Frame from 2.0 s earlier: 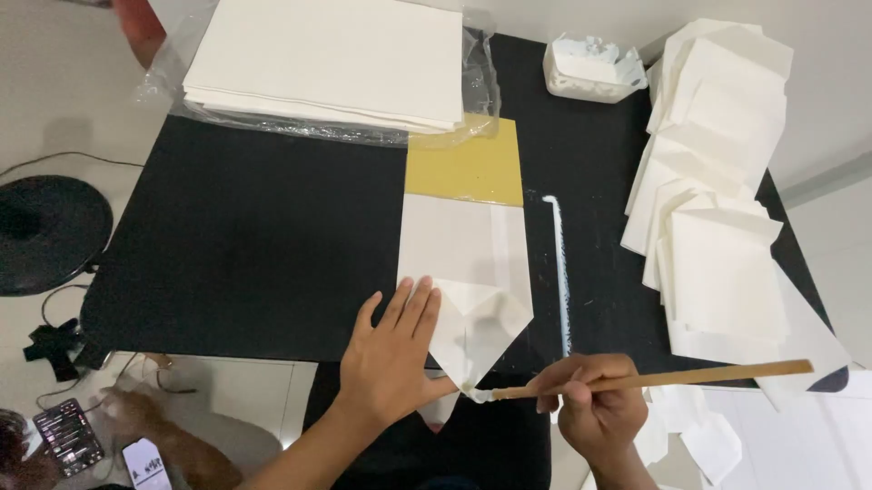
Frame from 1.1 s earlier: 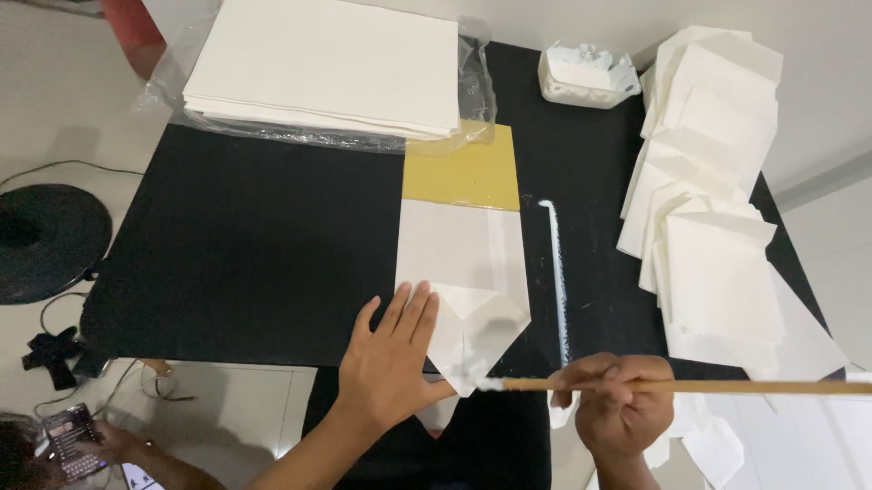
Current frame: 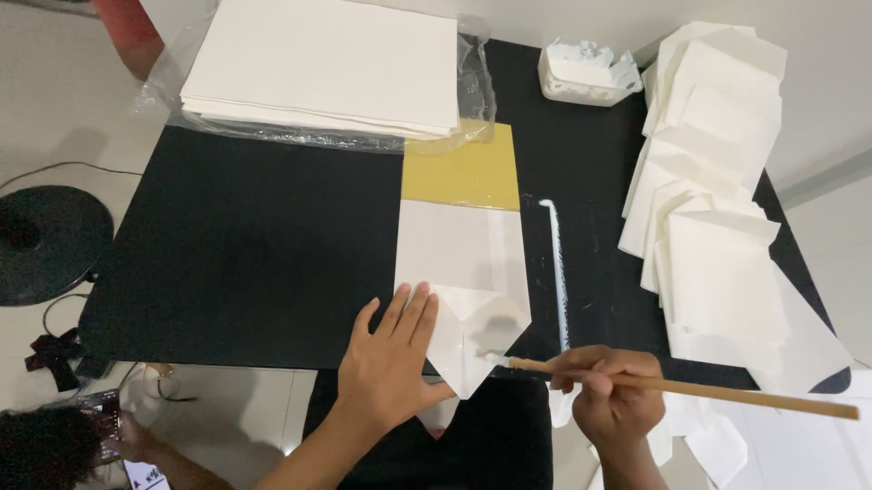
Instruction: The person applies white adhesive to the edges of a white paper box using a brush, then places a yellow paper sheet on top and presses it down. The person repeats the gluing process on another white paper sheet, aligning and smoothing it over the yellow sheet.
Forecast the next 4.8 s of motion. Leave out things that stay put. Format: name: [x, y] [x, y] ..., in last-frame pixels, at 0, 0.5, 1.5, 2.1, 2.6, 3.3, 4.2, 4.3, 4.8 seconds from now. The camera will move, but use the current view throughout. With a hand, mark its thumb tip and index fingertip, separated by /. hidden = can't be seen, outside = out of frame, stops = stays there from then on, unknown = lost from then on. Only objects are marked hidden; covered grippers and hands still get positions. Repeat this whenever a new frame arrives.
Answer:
wooden glue brush: [670, 387] [679, 400] [645, 384] [622, 357] [625, 362] [619, 352] [602, 350] [620, 352] [630, 366]
left hand: [460, 386]/[435, 298] [461, 386]/[436, 298] [460, 389]/[434, 297] [462, 388]/[437, 297] [460, 392]/[437, 298] [452, 383]/[436, 297] stops
right hand: [590, 377]/[589, 370] [591, 376]/[586, 366] [583, 391]/[575, 380] [572, 368]/[564, 367] [570, 371]/[562, 367] [570, 363]/[555, 359] [553, 357]/[544, 352] [573, 354]/[554, 347] [568, 362]/[561, 351]

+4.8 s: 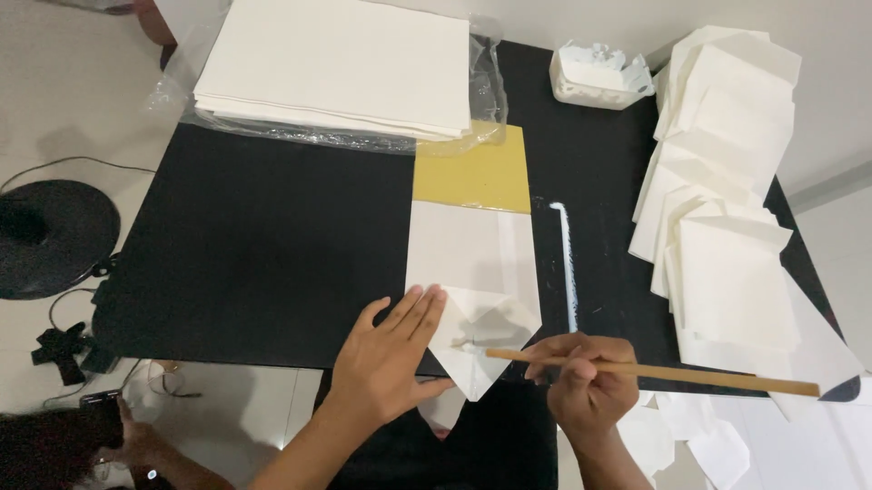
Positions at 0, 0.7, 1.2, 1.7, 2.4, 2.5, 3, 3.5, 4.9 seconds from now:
wooden glue brush: [643, 372] [639, 372] [635, 377] [660, 389] [654, 373] [640, 368] [664, 379] [673, 381] [665, 406]
left hand: [454, 383]/[442, 297] [469, 392]/[445, 297] stops
right hand: [581, 367]/[573, 355] [586, 371]/[574, 372] [581, 371]/[568, 374] [598, 371]/[593, 367] [595, 360]/[581, 364] [591, 360]/[574, 368] [605, 367]/[584, 365] [607, 365]/[587, 368] [593, 394]/[561, 400]

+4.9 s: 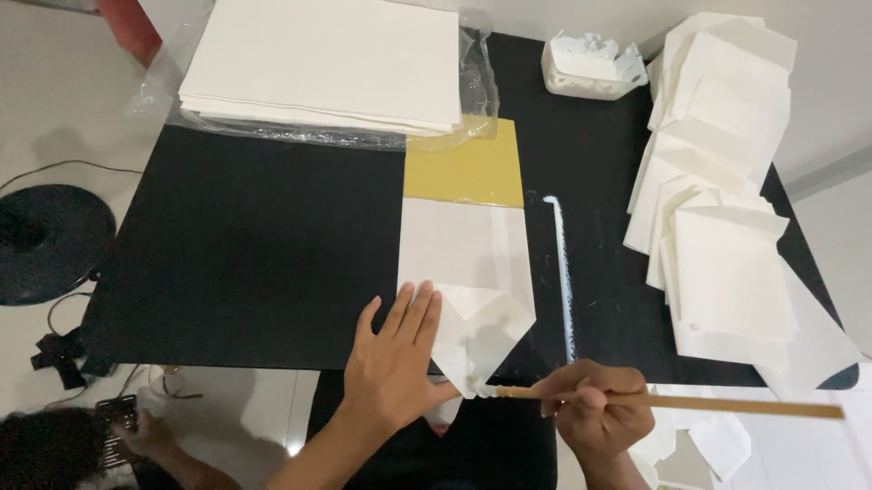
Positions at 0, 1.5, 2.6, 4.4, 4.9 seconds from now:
wooden glue brush: [661, 402] [667, 393] [712, 342] [649, 73] [649, 73]
left hand: [466, 389]/[440, 296] [467, 388]/[434, 289] [483, 380]/[450, 275] [462, 389]/[455, 288] [458, 372]/[454, 282]
right hand: [588, 391]/[557, 396] [605, 383]/[593, 370] [684, 335]/[652, 337] [598, 369]/[610, 363] unknown

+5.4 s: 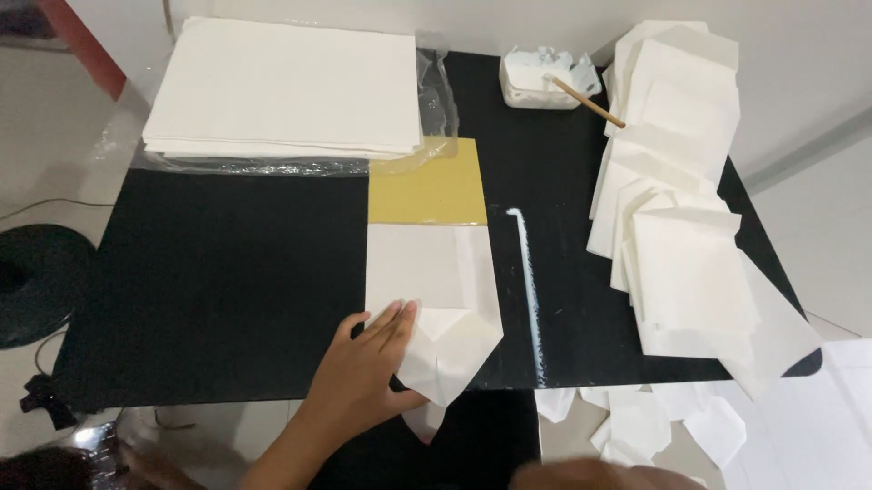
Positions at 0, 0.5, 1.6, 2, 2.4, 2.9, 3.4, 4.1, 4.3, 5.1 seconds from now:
folded white paper bag: [435, 308] [437, 315] [436, 311] [435, 313] [434, 316] [435, 314] [426, 345] [416, 348] [413, 351] [378, 379]
yellow cardboard template: [426, 186] [426, 186] [426, 186] [426, 186] [426, 186] [426, 186] [425, 221] [451, 211] [447, 256] [443, 306]
left hand: [425, 393]/[413, 308] [425, 399]/[420, 320] [441, 358]/[426, 298] [441, 357]/[429, 301] [437, 359]/[434, 325] [438, 371]/[445, 372] [438, 435]/[444, 398] [423, 428]/[435, 374] [439, 433]/[431, 379] [386, 404]/[387, 417]

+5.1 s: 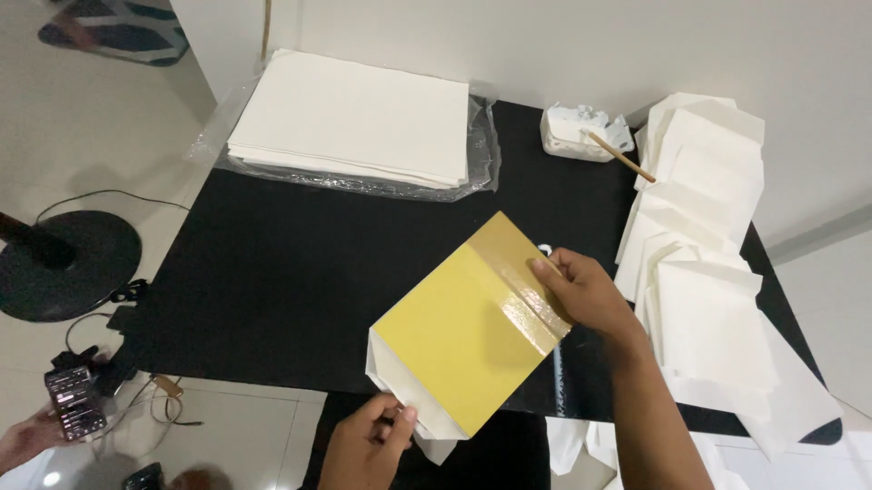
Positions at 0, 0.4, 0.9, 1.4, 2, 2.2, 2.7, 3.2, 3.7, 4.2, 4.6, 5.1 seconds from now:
folded white paper bag: [409, 381] [411, 376] [425, 362] [328, 382] [491, 385] [578, 400] [771, 400] [731, 373] stops
yellow cardboard template: [471, 324] [489, 317] [524, 289] [500, 284] [474, 280] [474, 280] [488, 301] [468, 301] [471, 349] [456, 331] [464, 283] [463, 264]
left hand: [412, 407]/[409, 422] [415, 385]/[411, 402] [399, 390]/[385, 420] [232, 395]/[235, 393] [425, 361]/[404, 378] [532, 367]/[519, 360] [456, 350]/[429, 306] [442, 360]/[398, 300] [426, 321]/[390, 259] [450, 363]/[434, 291] [455, 297]/[444, 234] [454, 281]/[445, 223]
right hand: [534, 261]/[558, 283] [567, 264]/[578, 289] [608, 245]/[616, 267] [518, 203]/[544, 208] [600, 275]/[533, 268] [635, 366]/[621, 350] [771, 349]/[786, 343] [581, 350]/[601, 325] [534, 327]/[558, 283] [451, 431]/[471, 363] [456, 375]/[479, 324] [455, 351]/[478, 309]

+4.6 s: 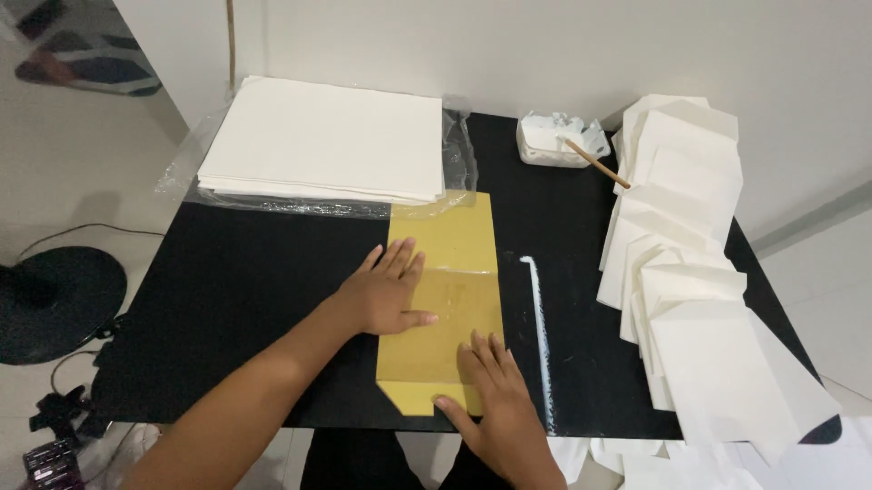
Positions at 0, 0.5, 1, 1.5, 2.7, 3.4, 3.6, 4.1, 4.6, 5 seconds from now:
yellow cardboard template: [440, 305] [439, 285] [439, 280] [441, 279] [450, 276] [425, 299] [424, 299] [433, 297] stops
flat white paper sheet: hidden hidden [326, 140] [328, 137] [209, 361] [312, 351] [342, 354] [383, 351] [397, 344] [398, 339]
left hand: [436, 318]/[422, 253] [435, 300]/[423, 241] [386, 209]/[379, 178] [350, 186]/[349, 191] [228, 457]/[213, 454] [332, 408]/[326, 339] [358, 417]/[334, 325] [369, 409]/[347, 316] [375, 404]/[359, 313] [378, 400]/[360, 310]
right hand: [439, 400]/[461, 345] [437, 375]/[460, 329] [447, 366]/[462, 325] [456, 367]/[464, 325] [491, 327]/[485, 307] [455, 373]/[460, 357] [454, 373]/[461, 364] [469, 375]/[474, 377] [474, 375]/[491, 331] [469, 376]/[485, 332]

